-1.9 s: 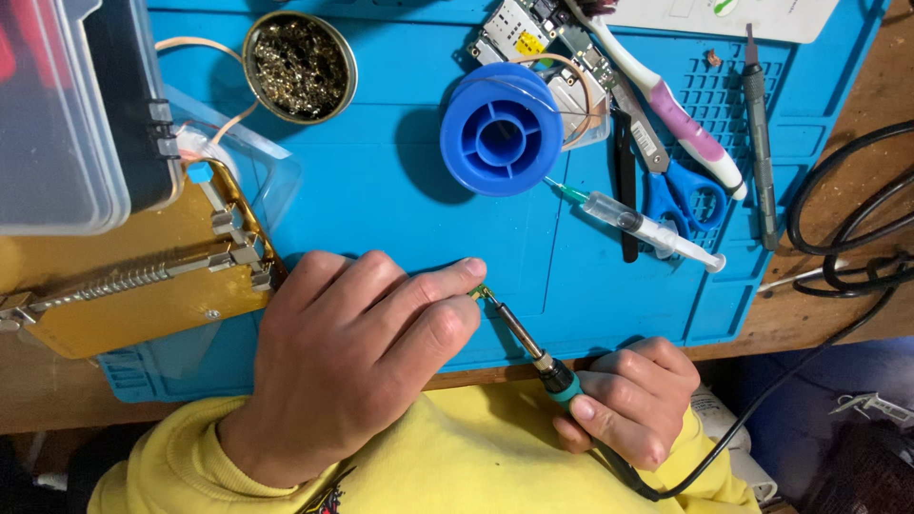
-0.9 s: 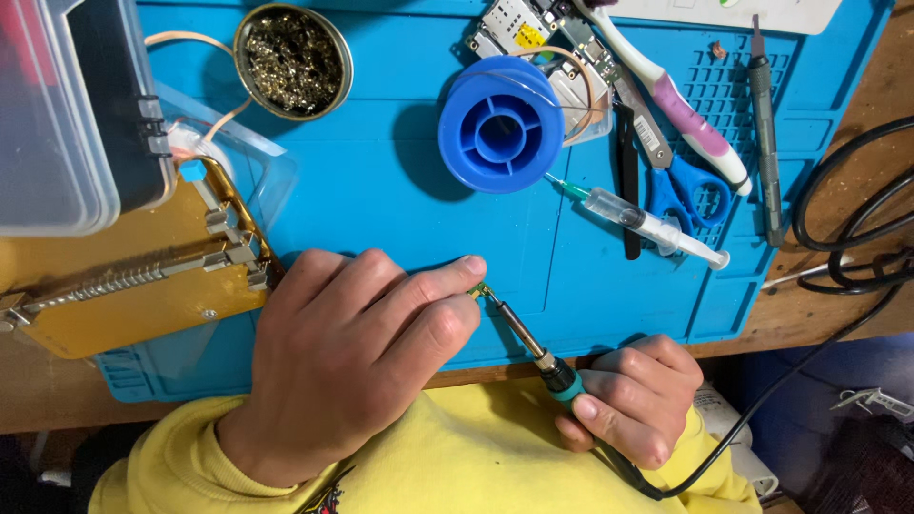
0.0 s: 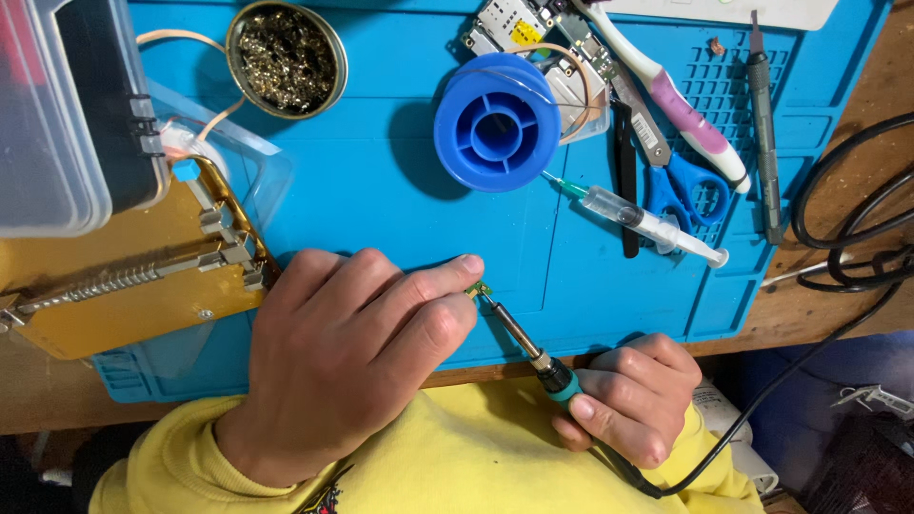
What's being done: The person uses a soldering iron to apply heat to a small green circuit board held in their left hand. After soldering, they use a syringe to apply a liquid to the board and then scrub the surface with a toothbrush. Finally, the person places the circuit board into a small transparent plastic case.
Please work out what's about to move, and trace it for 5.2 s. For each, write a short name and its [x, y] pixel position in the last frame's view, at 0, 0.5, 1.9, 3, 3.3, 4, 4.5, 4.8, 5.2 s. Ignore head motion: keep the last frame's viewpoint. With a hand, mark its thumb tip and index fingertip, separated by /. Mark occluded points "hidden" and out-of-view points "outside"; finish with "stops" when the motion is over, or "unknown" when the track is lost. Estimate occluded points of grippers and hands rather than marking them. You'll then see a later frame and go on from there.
left hand: [481, 289]/[436, 324] [482, 287]/[440, 325] [475, 286]/[438, 326] [476, 291]/[449, 318] [475, 295]/[451, 318] [462, 296]/[451, 318] stops

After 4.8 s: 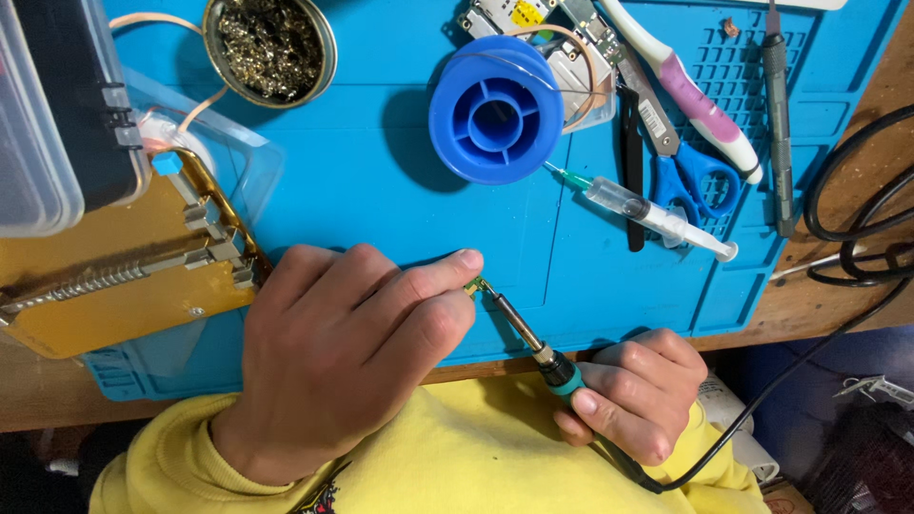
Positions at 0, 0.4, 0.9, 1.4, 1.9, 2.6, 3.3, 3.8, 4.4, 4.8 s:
soldering iron with teal and black handle: [564, 377] [563, 377] [563, 376] [563, 376] [563, 376] [562, 376] [561, 376] [563, 378] [569, 398] [564, 395]
small green circuit board: [476, 284] [475, 286] [474, 285] [474, 285] [474, 285] [474, 285] [475, 286] [478, 293] [485, 335] [483, 336]
left hand: [468, 291]/[449, 316] [464, 291]/[449, 317] [464, 293]/[449, 316] [466, 290]/[447, 318] [467, 293]/[447, 318] [463, 290]/[445, 318] [466, 293]/[448, 319] [470, 287]/[452, 321] [479, 325]/[453, 364] [469, 329]/[458, 362]
right hand: [563, 424]/[584, 393] [559, 423]/[586, 394] [560, 423]/[586, 396] [557, 422]/[582, 394] [558, 420]/[584, 396] [557, 422]/[582, 393] [559, 419]/[587, 397] [559, 422]/[590, 402] [562, 428]/[591, 417] [557, 421]/[592, 415]

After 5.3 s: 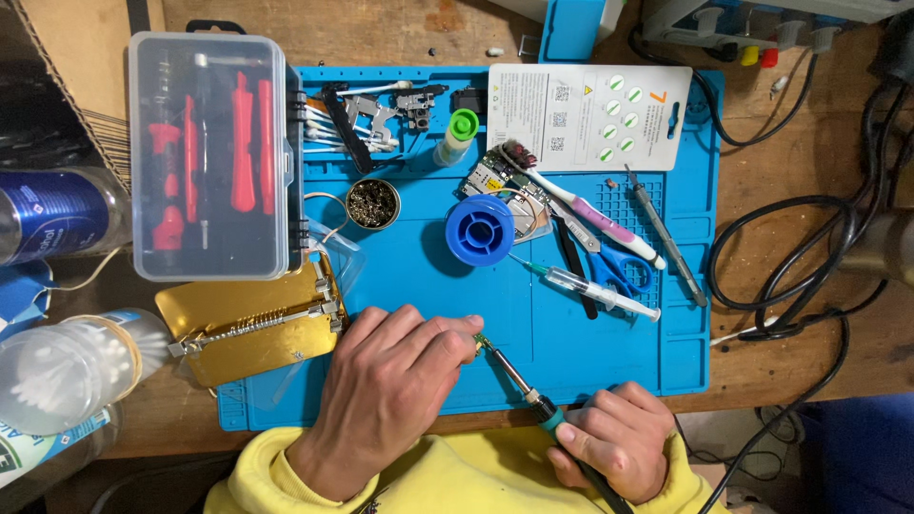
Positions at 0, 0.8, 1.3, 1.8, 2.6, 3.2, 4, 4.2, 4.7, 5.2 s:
right hand: [548, 449]/[564, 424] [549, 447]/[562, 423] [548, 447]/[565, 422] [552, 451]/[567, 422] [552, 447]/[566, 423] [552, 444]/[566, 422] [567, 459]/[579, 428] [563, 454]/[575, 425] stops

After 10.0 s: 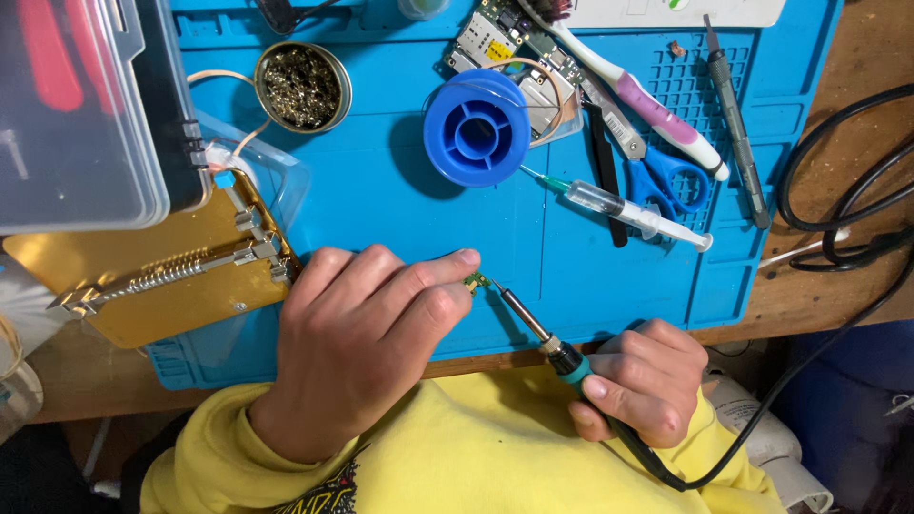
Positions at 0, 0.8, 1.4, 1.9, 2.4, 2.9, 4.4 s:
soldering iron with teal and black handle: [573, 367] [614, 389] [643, 485] outside outside outside hidden
small green circuit board: [474, 281] [466, 266] [460, 261] stops
left hand: [468, 277]/[452, 303] [458, 298]/[445, 316] [507, 425]/[479, 436] outside outside outside outside
right hand: [579, 415]/[596, 382] [615, 433]/[631, 407] outside outside outside outside [689, 298]/[696, 276]

